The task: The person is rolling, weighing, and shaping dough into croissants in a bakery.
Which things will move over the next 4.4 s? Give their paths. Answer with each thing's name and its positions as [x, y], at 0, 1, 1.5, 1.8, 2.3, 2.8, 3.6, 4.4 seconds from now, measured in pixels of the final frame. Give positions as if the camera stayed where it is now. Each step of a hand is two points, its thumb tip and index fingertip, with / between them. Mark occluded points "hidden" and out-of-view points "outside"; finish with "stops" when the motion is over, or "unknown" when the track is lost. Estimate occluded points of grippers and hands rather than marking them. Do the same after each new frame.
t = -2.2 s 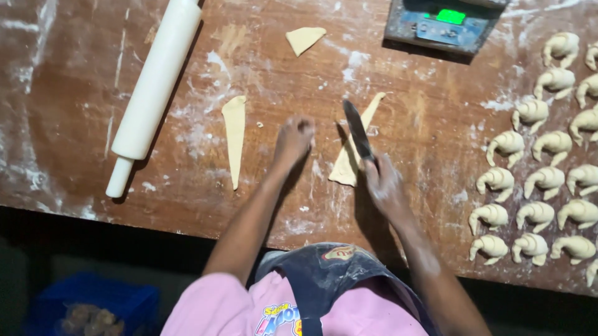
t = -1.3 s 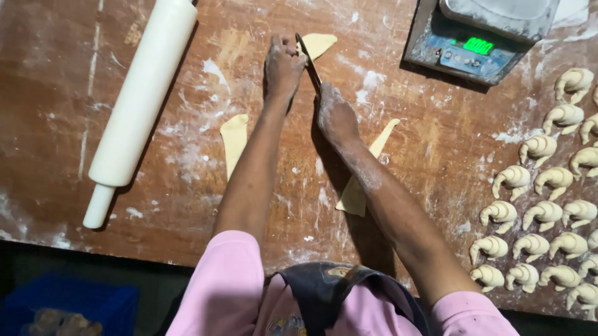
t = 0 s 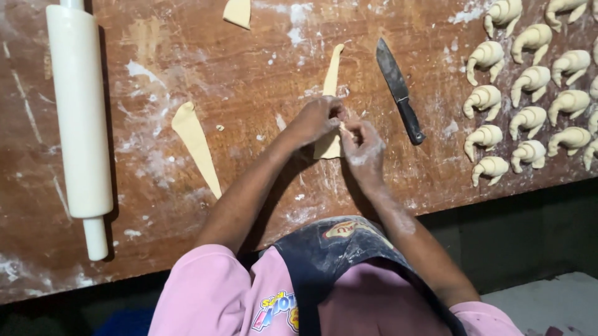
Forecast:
black-handled knife: [400, 91] [400, 91] [397, 92] [401, 104] [364, 202] [356, 200] [423, 170] [423, 170]
croissant dough triangle: [330, 107] [335, 111] [330, 121] [332, 122] [338, 135] [340, 140] [344, 141] [341, 128]
left hand: [345, 125]/[341, 119] [331, 151]/[334, 145] [337, 177]/[341, 152] [330, 175]/[339, 158] [345, 180]/[343, 169] [344, 184]/[343, 174] [351, 181]/[336, 151] [346, 167]/[332, 160]
right hand: [347, 132]/[349, 130] [339, 122]/[340, 119] [403, 115]/[412, 97] [405, 127]/[413, 111] [369, 219]/[367, 212] [359, 219]/[364, 214] [371, 188]/[374, 171] [360, 165]/[362, 153]

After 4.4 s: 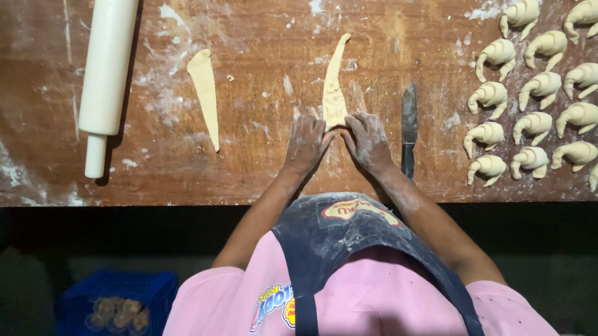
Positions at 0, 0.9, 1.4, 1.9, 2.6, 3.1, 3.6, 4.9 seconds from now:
croissant dough triangle: [334, 95] [330, 88] [329, 86] [336, 118] [333, 106] [330, 96] [326, 92] [326, 64]
left hand: [334, 135]/[322, 126] [314, 114]/[314, 101] [321, 119]/[320, 92] [326, 150]/[328, 124] [345, 152]/[320, 110] [341, 142]/[316, 99] [337, 133]/[311, 93] [313, 78]/[311, 55]
right hand: [346, 130]/[348, 118] [346, 106]/[344, 96] [332, 113]/[339, 87] [354, 145]/[348, 122] [333, 139]/[348, 108] [333, 127]/[347, 95] [327, 125]/[342, 92] [338, 76]/[343, 60]

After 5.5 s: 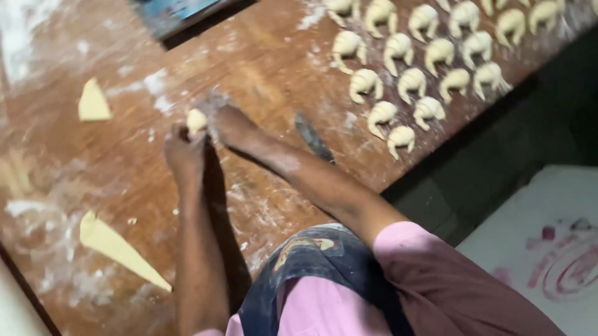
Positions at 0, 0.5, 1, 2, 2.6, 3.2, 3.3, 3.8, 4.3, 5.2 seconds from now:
black-handled knife: [316, 142] [316, 142] [316, 142] [291, 138] [282, 105] [276, 105] [277, 106] [269, 102] [256, 112] [256, 112]
croissant dough triangle: [196, 121] [336, 102] [331, 102] stops
croissant dough triangle: [117, 247] [117, 247] [117, 247] [118, 237] outside outside outside outside outside outside
small dough scrap: [93, 103] [93, 103] [93, 103] [93, 103] [82, 88] [70, 72] [68, 69] [133, 93] [158, 67] hidden
left hand: [207, 130]/[196, 126] [334, 117]/[320, 109] [317, 128]/[307, 112] [83, 218]/[68, 217] outside [55, 27]/[16, 23] [72, 62]/[23, 61] [116, 92]/[99, 81] [154, 64]/[134, 51] outside
right hand: [203, 124]/[199, 106] [341, 106]/[337, 92] [353, 111]/[354, 91] [306, 162]/[301, 143] [302, 129]/[299, 111] [295, 131]/[293, 111] [293, 131]/[292, 113] [278, 124]/[280, 107] [168, 60]/[156, 28] outside

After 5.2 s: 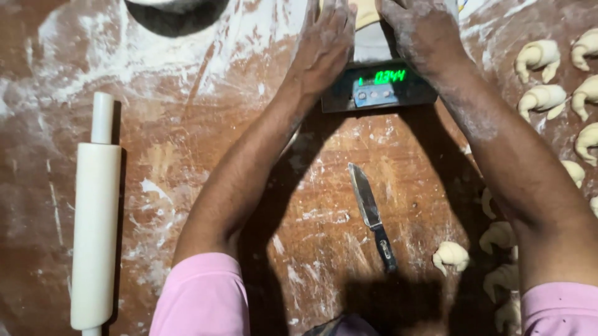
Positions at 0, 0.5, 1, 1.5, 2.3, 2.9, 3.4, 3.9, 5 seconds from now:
black-handled knife: [372, 217] [372, 217] [372, 217] [372, 217] [357, 226] [408, 277] [370, 318] [364, 313] [404, 313]
croissant dough triangle: [364, 12] [370, 2] [355, 17] [356, 11] [333, 188] [348, 211] [348, 235] [350, 233] [340, 232]
left hand: [339, 27]/[352, 3] [330, 40]/[342, 13] [287, 16]/outside [334, 18]/[311, 9] [327, 157]/[319, 130] [355, 245]/[356, 234] [355, 287]/[348, 265] [356, 283]/[351, 268] [343, 260]/[334, 252]
right hand: [397, 17]/[381, 3] [382, 26]/[365, 7] [436, 100]/[433, 97] [373, 253]/[389, 233] [374, 262]/[382, 250] [402, 317]/[406, 309] outside outside [357, 270]/[360, 268]

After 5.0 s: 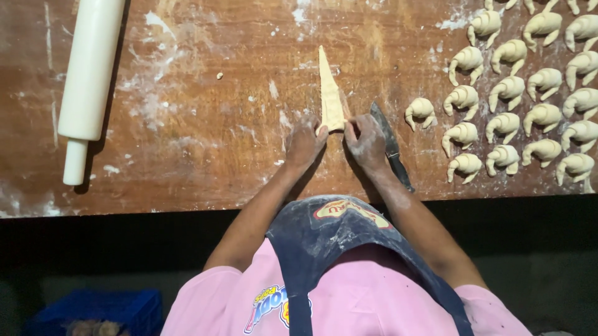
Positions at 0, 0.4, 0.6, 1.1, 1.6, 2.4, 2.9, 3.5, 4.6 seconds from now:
croissant dough triangle: [330, 98] [329, 98] [329, 96] [327, 96] [323, 90] [325, 105] [324, 100] [322, 88] [336, 65]
left hand: [328, 130]/[320, 125] [329, 137]/[321, 130] [326, 126]/[319, 121] [324, 130]/[320, 123] [306, 131]/[316, 106] [327, 141]/[314, 112] [333, 147]/[307, 107] [330, 130]/[304, 92] [333, 90]/[313, 52]
right hand: [344, 127]/[347, 125] [343, 133]/[344, 123] [342, 124]/[346, 117] [339, 126]/[343, 115] [344, 120]/[341, 102] [335, 138]/[336, 113] [327, 139]/[343, 104] [328, 122]/[343, 92] [345, 93]/[355, 59]

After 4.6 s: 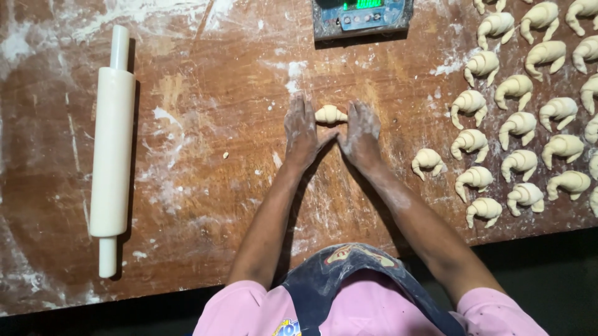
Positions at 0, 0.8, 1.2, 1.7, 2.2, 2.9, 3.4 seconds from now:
black-handled knife: [388, 190] [388, 190] [388, 190] [388, 190] [428, 192] [340, 178] [323, 194]
croissant dough triangle: [330, 115] [328, 125] [449, 178] [476, 179] [483, 182] stops
left hand: [333, 132]/[309, 100] [325, 134]/[318, 127] [420, 189]/[411, 172] [430, 192]/[436, 182] [403, 203]/[407, 195] [350, 205]/[351, 199] [384, 263]/[391, 255]
right hand: [346, 133]/[350, 101] [328, 133]/[332, 114] [429, 186]/[430, 167] [447, 192]/[463, 169] [421, 221]/[432, 201] [373, 214]/[378, 207] [409, 303]/[409, 303]

